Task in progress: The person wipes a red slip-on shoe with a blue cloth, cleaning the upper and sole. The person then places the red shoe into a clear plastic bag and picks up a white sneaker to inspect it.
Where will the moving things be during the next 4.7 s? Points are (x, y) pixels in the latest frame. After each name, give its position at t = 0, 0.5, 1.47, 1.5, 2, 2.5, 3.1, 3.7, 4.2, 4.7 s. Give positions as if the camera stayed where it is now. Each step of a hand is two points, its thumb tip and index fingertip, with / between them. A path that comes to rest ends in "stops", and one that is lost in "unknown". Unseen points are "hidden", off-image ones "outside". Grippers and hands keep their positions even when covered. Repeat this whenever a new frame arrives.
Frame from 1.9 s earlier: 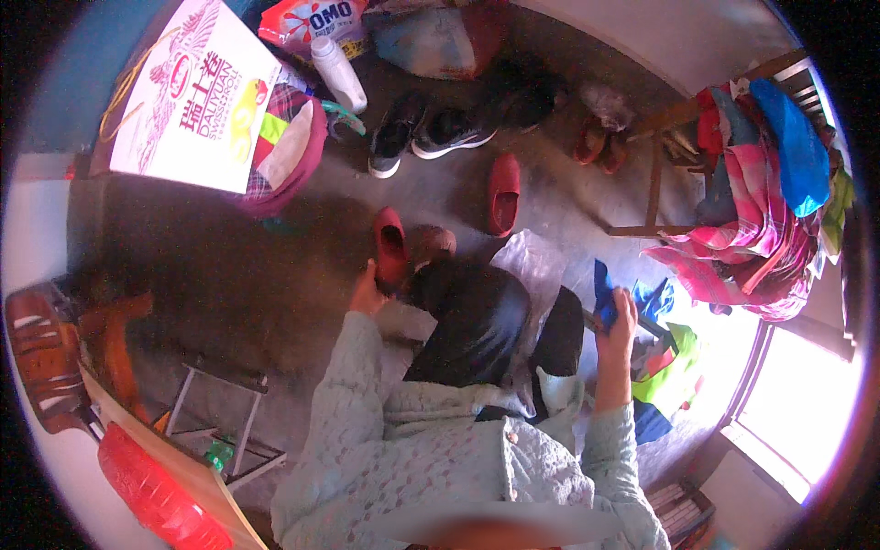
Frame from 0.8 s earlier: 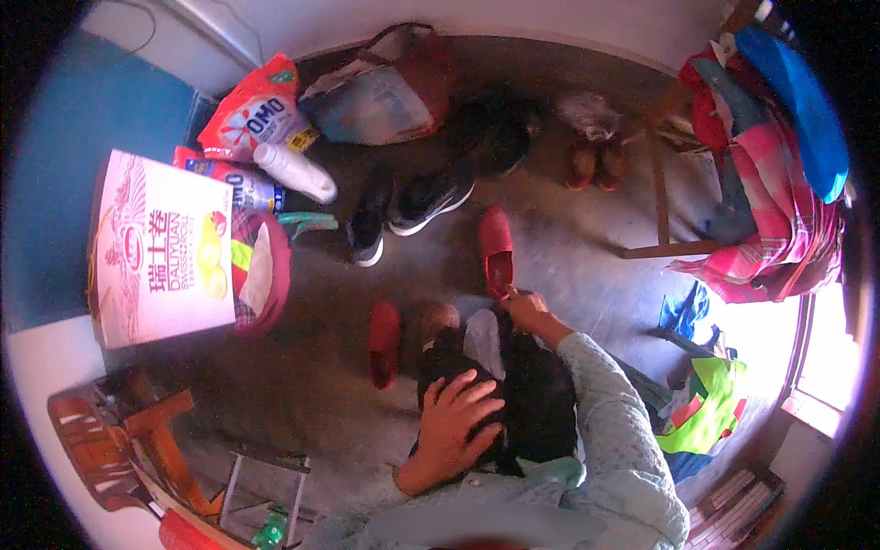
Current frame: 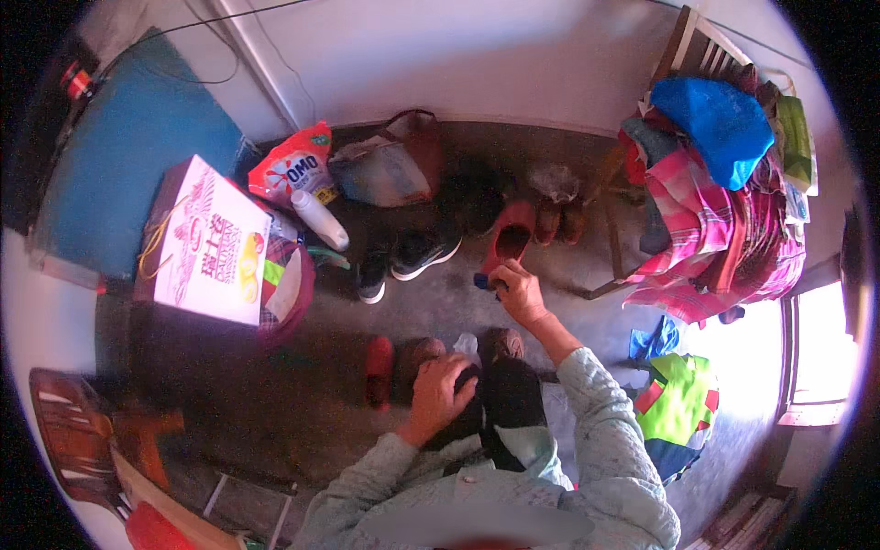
red slip-on shoe: (509, 241) (456, 278) (399, 385) (401, 387) (411, 407) (413, 421) (406, 430) (386, 424) (387, 426) (375, 415)
blue cloth: (483, 280) (483, 299) (485, 396) (475, 386) (458, 357) (473, 369) (465, 364) (439, 415) (428, 431) (451, 400)
left hand: (473, 380)/(468, 361) (465, 392)/(466, 354) (377, 445)/(403, 428) (386, 450)/(408, 432) (371, 503)/(418, 413) (422, 533)/(439, 421) (496, 505)/(464, 428) (489, 492)/(454, 431) (483, 481)/(461, 443) (460, 446)/(441, 434)
right hand: (499, 284)/(495, 279) (482, 419)/(478, 415) (500, 414)/(512, 417) (494, 408)/(509, 410) (483, 403)/(472, 394) (496, 392)/(493, 371) (479, 420)/(461, 407) (457, 461)/(426, 460) (453, 459)/(433, 467) (469, 421)/(462, 413)

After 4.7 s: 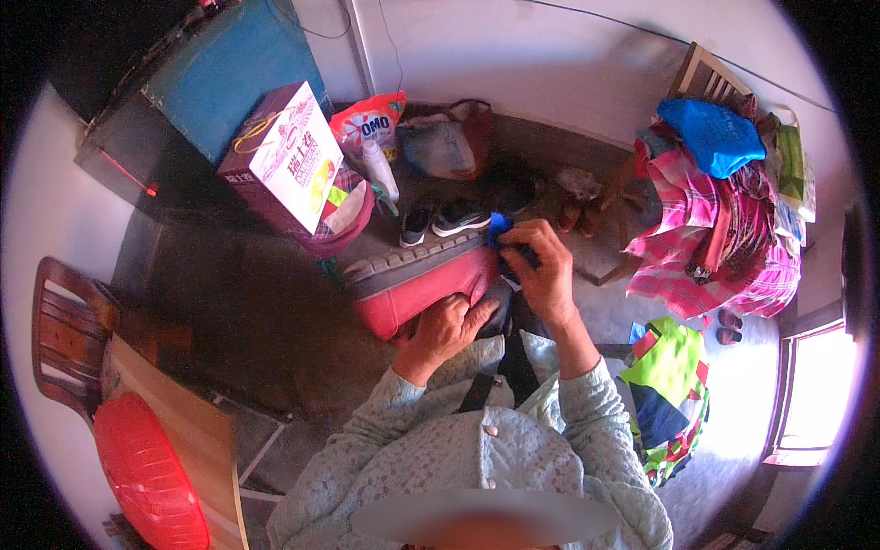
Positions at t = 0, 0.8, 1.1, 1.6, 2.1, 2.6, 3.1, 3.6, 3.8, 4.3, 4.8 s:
red slip-on shoe: (424, 279) (434, 268) (428, 256) (421, 262) (445, 268) (474, 290) (470, 278) (483, 293) (487, 290) (459, 279) (455, 265)
blue cloth: (500, 230) (526, 248) (529, 274) (515, 302) (509, 290) (490, 254) (502, 292) (516, 246) (522, 245) (491, 260) (487, 309)
left hand: (491, 308)/(476, 301) (472, 291)/(469, 277) (458, 291)/(457, 274) (437, 270)/(441, 276) (486, 315)/(480, 312) (499, 335)/(494, 326) (477, 333)/(479, 327) (487, 337)/(467, 329) (491, 334)/(482, 326) (443, 254)/(455, 232) (457, 276)/(469, 257)
right hand: (510, 255)/(508, 238) (527, 249)/(529, 239) (517, 270)/(519, 260) (504, 299)/(515, 288) (499, 299)/(507, 289) (469, 256)/(476, 235) (505, 330)/(493, 322) (513, 244)/(511, 220) (517, 252)/(517, 222) (478, 268)/(484, 242) (482, 317)/(480, 295)

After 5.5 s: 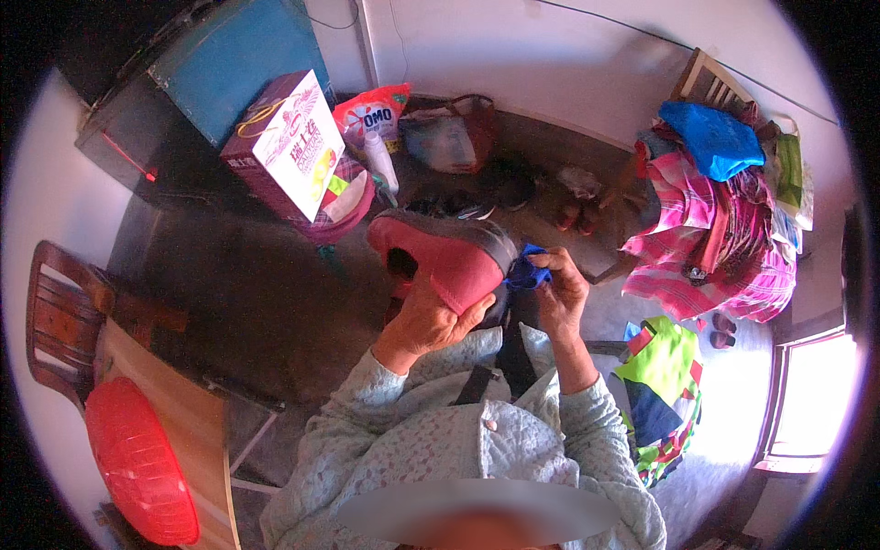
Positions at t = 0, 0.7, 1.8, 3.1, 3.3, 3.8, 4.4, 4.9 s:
red slip-on shoe: (443, 257) (442, 258) (465, 241) (472, 247) (494, 248) (510, 278) (466, 232) (436, 223)
blue cloth: (527, 269) (530, 241) (513, 296) (572, 295) (505, 321) (536, 214) (492, 309) (484, 256)
left hand: (489, 306)/(491, 280) (485, 315)/(498, 291) (487, 341)/(489, 291) (486, 341)/(493, 309) (504, 362)/(512, 318) (509, 376)/(521, 338) (488, 323)/(497, 285) (491, 295)/(487, 274)
right hand: (526, 282)/(532, 265) (540, 238)/(527, 225) (501, 312)/(509, 295) (567, 304)/(568, 287) (513, 319)/(500, 294) (535, 224)/(532, 205) (499, 343)/(485, 308) (489, 297)/(488, 259)

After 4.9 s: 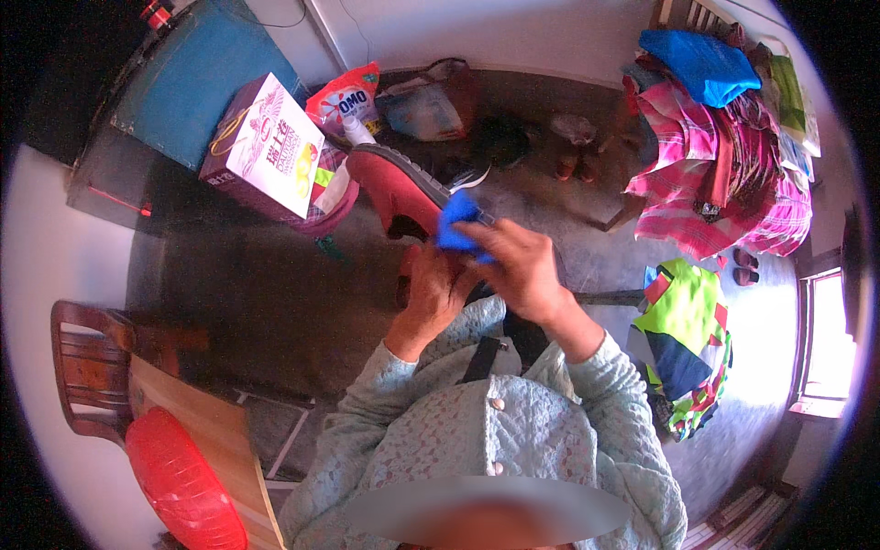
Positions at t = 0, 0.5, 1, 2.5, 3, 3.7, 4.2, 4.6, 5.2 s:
red slip-on shoe: (408, 199) (416, 235) (395, 228) (397, 233) (424, 239) (436, 213) (429, 203) (425, 213) (420, 230)
blue cloth: (461, 225) (496, 241) (466, 266) (495, 247) (482, 237) (498, 228) (494, 255) (485, 263) (480, 268)
left hand: (478, 265)/(472, 242) (448, 254)/(445, 237) (375, 237)/(398, 230) (362, 254)/(381, 215) (423, 274)/(432, 233) (439, 285)/(444, 245) (420, 266)/(413, 213) (418, 275)/(412, 218) (404, 275)/(411, 247)
right hand: (476, 267)/(464, 228) (513, 273)/(497, 240) (495, 285)/(475, 262) (506, 247)/(489, 247) (505, 219)/(454, 233) (500, 247)/(465, 222) (470, 314)/(472, 225) (461, 334)/(468, 234) (469, 313)/(466, 249)

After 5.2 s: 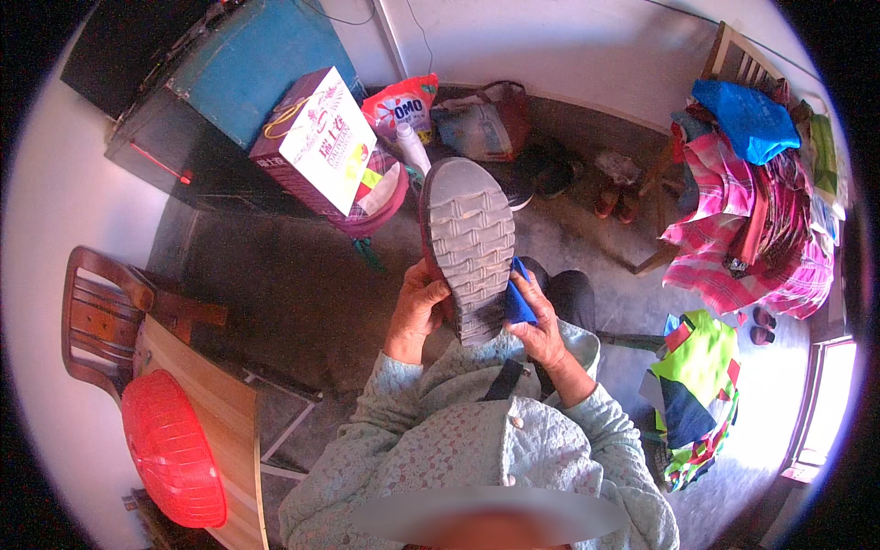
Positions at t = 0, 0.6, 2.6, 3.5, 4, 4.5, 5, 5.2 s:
red slip-on shoe: (469, 247) (492, 261) (449, 238) (437, 235) (443, 236) (467, 247) (462, 245) (470, 243)
blue cloth: (520, 293) (552, 206) (540, 280) (470, 330) (534, 250) (553, 209) (467, 334) (470, 337)
left hand: (448, 288)/(456, 262) (473, 300)/(474, 273) (423, 259)/(432, 231) (411, 247)/(430, 230) (417, 250)/(429, 224) (443, 260)/(450, 238) (438, 261)/(452, 247) (446, 256)/(458, 239)
right hand: (504, 334)/(509, 272) (543, 236)/(540, 198) (573, 266)/(524, 254) (480, 367)/(458, 332) (573, 229)/(528, 213) (578, 207)/(538, 184) (476, 365)/(442, 335) (486, 363)/(449, 341)

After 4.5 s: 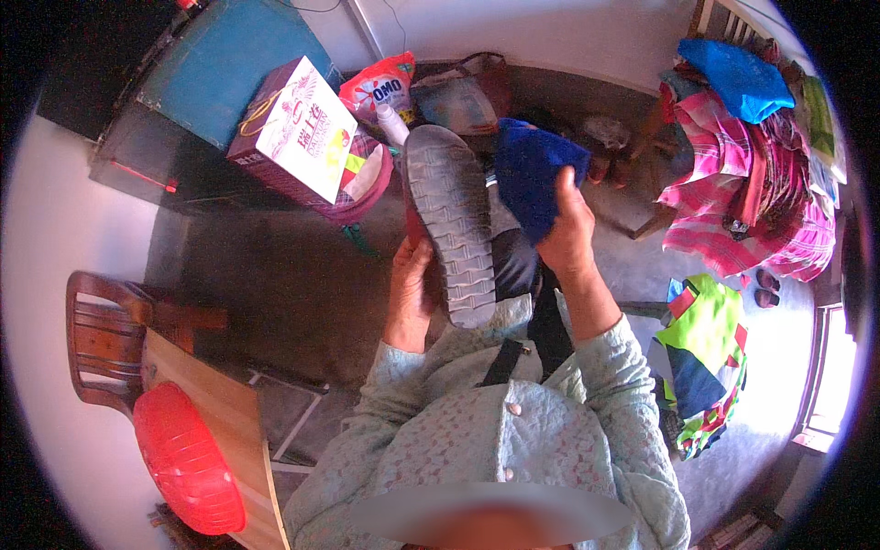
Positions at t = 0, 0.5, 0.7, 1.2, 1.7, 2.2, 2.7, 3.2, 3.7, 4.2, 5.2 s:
red slip-on shoe: (450, 224) (446, 223) (453, 220) (460, 221) (472, 268) (469, 255) (466, 237) (405, 225) (383, 278) (390, 287) (415, 277)
blue cloth: (536, 176) (459, 315) (462, 318) (459, 266) (479, 230) (451, 246) (445, 235) (469, 322) (615, 244) (617, 259) (618, 271)
left hand: (425, 241)/(432, 217) (422, 241)/(435, 226) (428, 236)/(441, 217) (423, 245)/(439, 229) (445, 254)/(455, 233) (436, 258)/(449, 238) (432, 245)/(449, 230) (387, 222)/(395, 212) (394, 294)/(384, 299) (394, 304)/(387, 308) (417, 293)/(411, 292)
right hand: (563, 172)/(518, 151) (472, 346)/(433, 319) (481, 344)/(440, 324) (468, 302)/(433, 264) (488, 220)/(456, 182) (484, 269)/(448, 233) (472, 276)/(441, 230) (491, 303)/(481, 295) (618, 253)/(632, 241) (612, 260)/(638, 252) (621, 284)/(639, 267)

